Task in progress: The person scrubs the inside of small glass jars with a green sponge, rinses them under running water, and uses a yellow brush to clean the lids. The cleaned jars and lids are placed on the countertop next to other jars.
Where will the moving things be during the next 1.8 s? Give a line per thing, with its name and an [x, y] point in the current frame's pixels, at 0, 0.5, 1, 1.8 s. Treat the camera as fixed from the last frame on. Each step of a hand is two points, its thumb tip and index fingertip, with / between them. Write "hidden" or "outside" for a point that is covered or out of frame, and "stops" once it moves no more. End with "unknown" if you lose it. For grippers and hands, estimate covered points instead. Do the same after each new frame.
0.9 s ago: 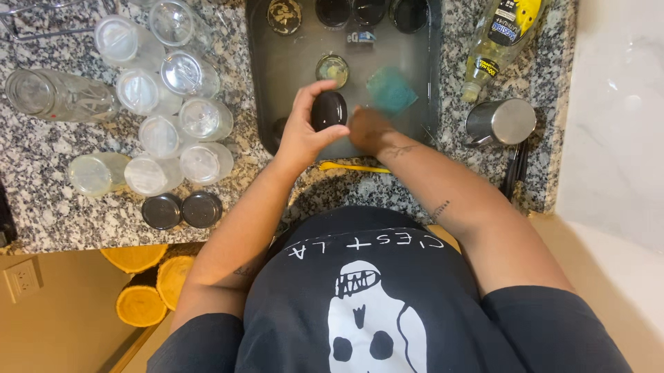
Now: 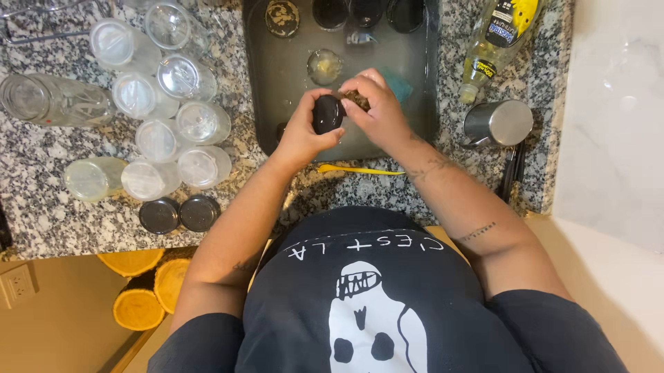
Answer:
right hand: [346, 102]/[341, 92] [352, 112]/[345, 110] [349, 127]/[339, 126] [354, 107]/[344, 108]

